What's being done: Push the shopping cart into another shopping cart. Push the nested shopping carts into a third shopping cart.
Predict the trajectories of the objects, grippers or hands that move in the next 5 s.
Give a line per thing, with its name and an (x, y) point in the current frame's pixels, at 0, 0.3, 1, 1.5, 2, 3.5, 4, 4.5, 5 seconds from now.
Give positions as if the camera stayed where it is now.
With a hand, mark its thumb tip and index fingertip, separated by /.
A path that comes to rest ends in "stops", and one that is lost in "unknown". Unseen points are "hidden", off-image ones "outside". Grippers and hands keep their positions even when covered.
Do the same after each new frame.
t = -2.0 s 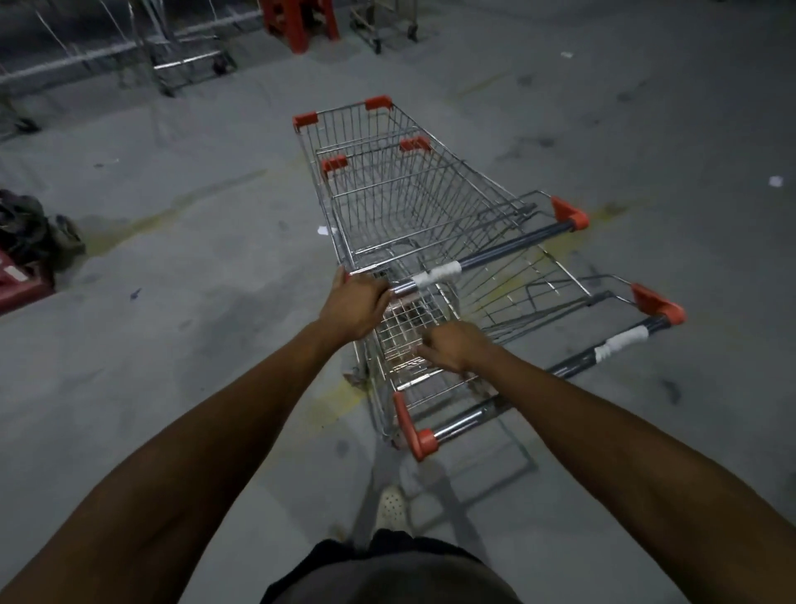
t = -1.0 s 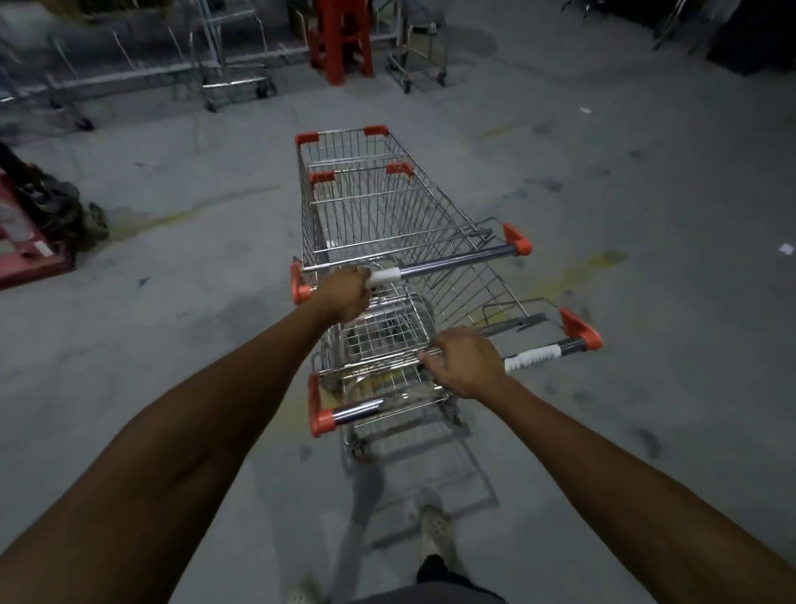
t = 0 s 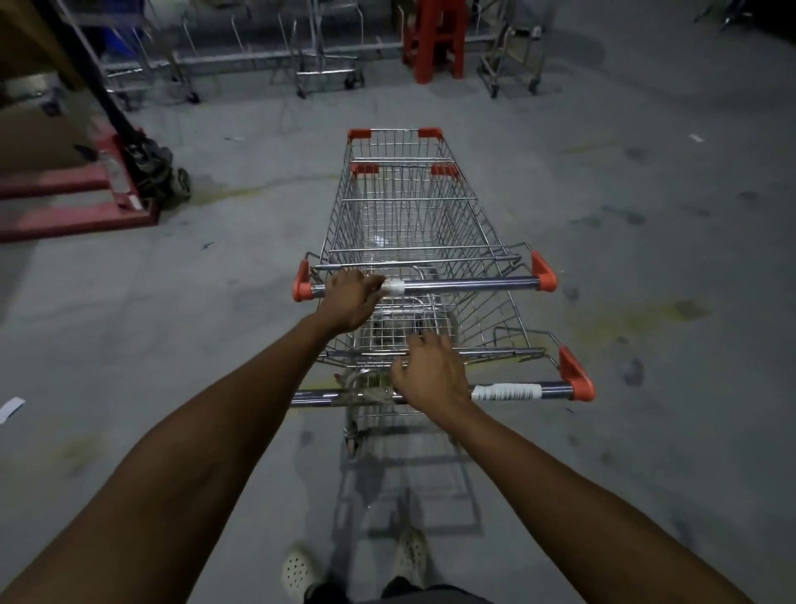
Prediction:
metal shopping cart with red corners: (408, 224) (414, 207) stops
metal shopping cart with red corners and taped handle: (417, 311) (413, 287) (413, 287) (413, 287) hidden hidden hidden hidden hidden
left hand: (385, 291)/(382, 281) (304, 266)/(291, 236) outside outside outside outside outside outside outside
right hand: (399, 356)/(413, 336) (357, 306)/(363, 255) (33, 158)/(4, 81) (25, 70)/(9, 9) outside outside outside outside outside

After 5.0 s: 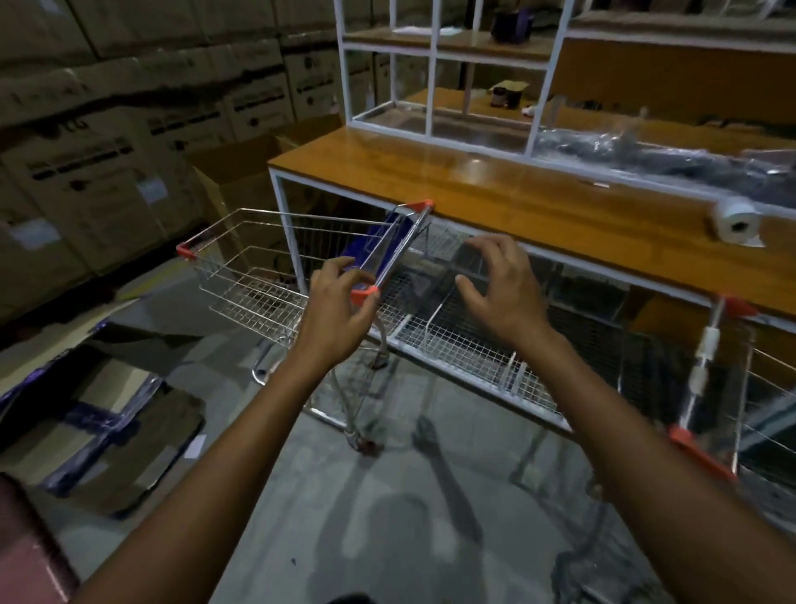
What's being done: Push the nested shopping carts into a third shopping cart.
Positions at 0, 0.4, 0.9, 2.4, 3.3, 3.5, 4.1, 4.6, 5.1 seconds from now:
metal shopping cart with one red front corner: (296, 276) (296, 276) (296, 276) (294, 349) (256, 527) (260, 577) outside outside hidden
left hand: (376, 292)/(372, 285) (387, 250)/(381, 245) (409, 262)/(368, 250) (451, 322)/(397, 323) (459, 360)/(420, 410) (463, 370)/(433, 435) (490, 478)/(482, 584) outside unknown
right hand: (460, 276)/(469, 244) (419, 231)/(425, 204) (402, 227)/(405, 216) (428, 269)/(408, 273) (388, 332)/(371, 346) (382, 355)/(365, 368) (378, 473)/(365, 484) outside outside

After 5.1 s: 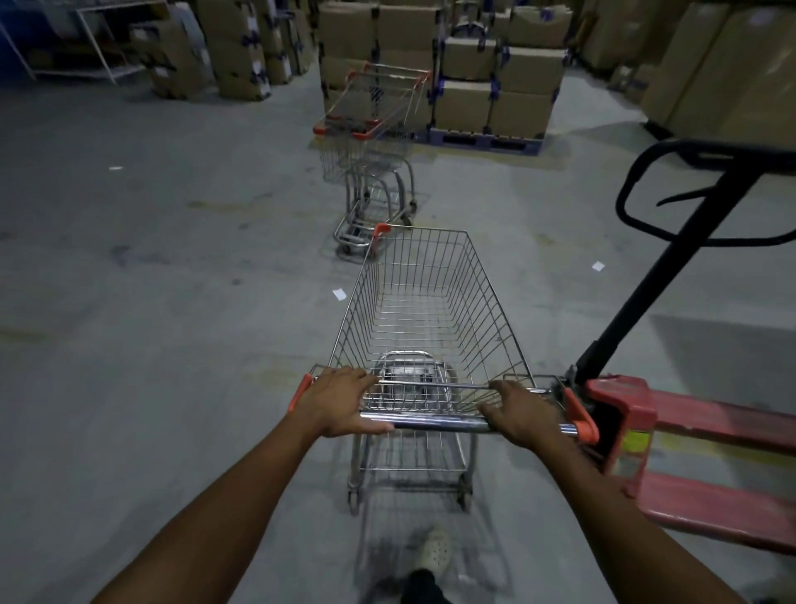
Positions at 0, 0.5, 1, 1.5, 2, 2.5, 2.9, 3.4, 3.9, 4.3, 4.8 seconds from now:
metal shopping cart with one red front corner: (423, 326) (431, 231) (442, 178) (459, 140) (490, 116) (508, 99) (519, 84) (525, 73) (518, 66) (505, 59) (494, 54)
left hand: (394, 426)/(378, 376) (403, 289)/(392, 266) (418, 214)/(411, 204) (435, 169)/(432, 165) (469, 138)/(459, 140) (489, 117)/(478, 122) (505, 102)/(490, 106) (517, 91)/(501, 94) (519, 82)/(504, 85) (513, 72)/(499, 79) (510, 66)/(498, 74)
right hand: (479, 401)/(492, 383) (468, 287)/(481, 286) (473, 218)/(482, 219) (476, 168)/(485, 177) (507, 140)/(515, 142) (524, 121)/(529, 123) (535, 104)/(539, 107) (542, 89)/(542, 94) (536, 80)/(534, 85) (523, 71)/(520, 72) (510, 65)/(505, 65)

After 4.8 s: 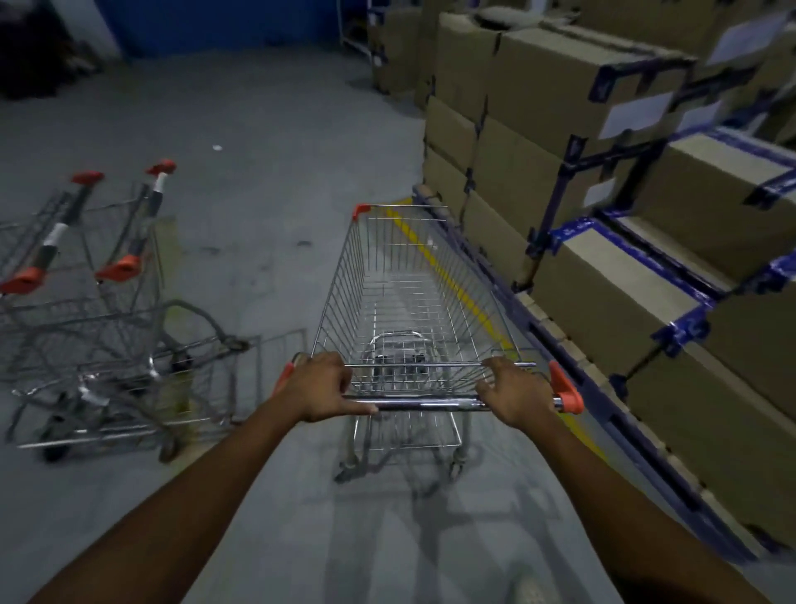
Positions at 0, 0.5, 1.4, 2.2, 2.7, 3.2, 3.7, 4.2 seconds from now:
metal shopping cart with one red front corner: (410, 309) (410, 280) (337, 233) (294, 241) (250, 251) (205, 262) (135, 283) (106, 298)
left hand: (376, 407)/(338, 393) (450, 350)/(405, 353) (435, 224)/(406, 248) (406, 186)/(392, 215) (360, 195)/(348, 221) (310, 209)/(295, 236) (210, 244)/(185, 269) (85, 256)/(32, 267)
right hand: (478, 379)/(486, 359) (512, 301)/(506, 292) (437, 187)/(420, 193) (377, 166)/(362, 172) (334, 176)/(319, 181) (291, 185)/(282, 189) (212, 204)/(201, 203) (158, 222)/(146, 220)

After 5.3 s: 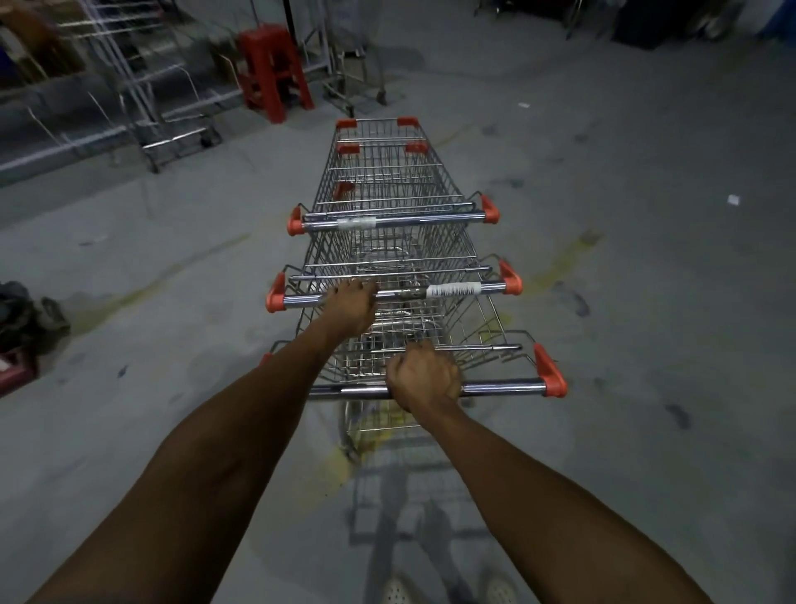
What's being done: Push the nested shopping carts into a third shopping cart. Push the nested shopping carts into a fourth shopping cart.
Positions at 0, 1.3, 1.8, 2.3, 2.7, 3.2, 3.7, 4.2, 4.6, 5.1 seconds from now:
metal shopping cart with one red front corner: (404, 330) (398, 327) (383, 306) stops
left hand: (376, 303)/(374, 288) (334, 401)/(311, 370) outside outside outside outside outside outside outside outside
right hand: (399, 354)/(413, 356) (395, 410)/(393, 381) (83, 233)/(68, 117) outside outside outside outside outside outside outside

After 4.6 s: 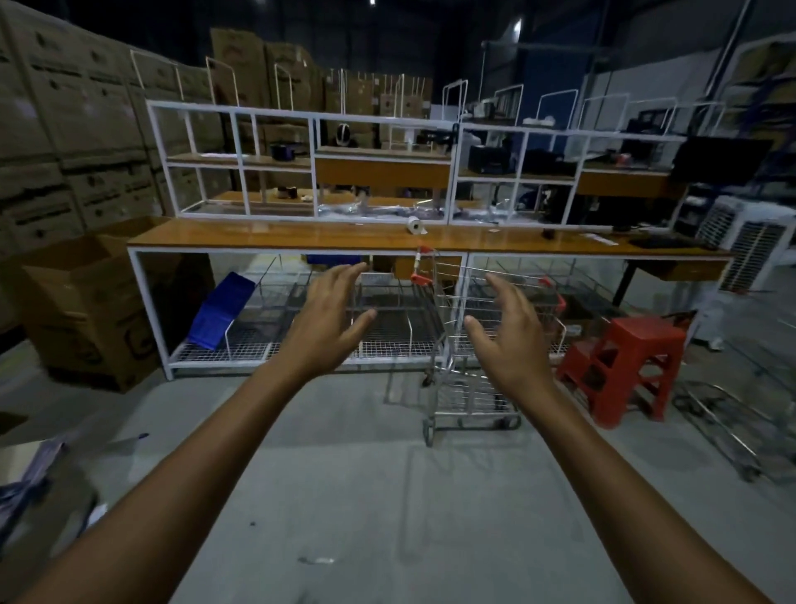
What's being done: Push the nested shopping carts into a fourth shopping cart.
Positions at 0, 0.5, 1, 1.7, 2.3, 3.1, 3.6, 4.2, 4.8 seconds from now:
metal shopping cart with white handle label: (479, 309) (479, 309) (479, 309) (479, 309) (491, 312) (475, 315) (485, 321) (502, 352) (531, 427)
left hand: (375, 310)/(365, 263) (363, 237)/(357, 208) (377, 230)/(377, 227) (413, 234)/(416, 228) (417, 260)/(436, 261) (397, 259)/(419, 265) (407, 264)/(428, 267) (429, 275)/(453, 283) (459, 317)/(488, 330)
right hand: (467, 316)/(487, 274) (413, 241)/(424, 217) (416, 227)/(425, 213) (409, 248)/(431, 247) (412, 263)/(436, 272) (394, 269)/(417, 275) (399, 267)/(421, 276) (414, 278)/(434, 294) (445, 311)/(448, 334)

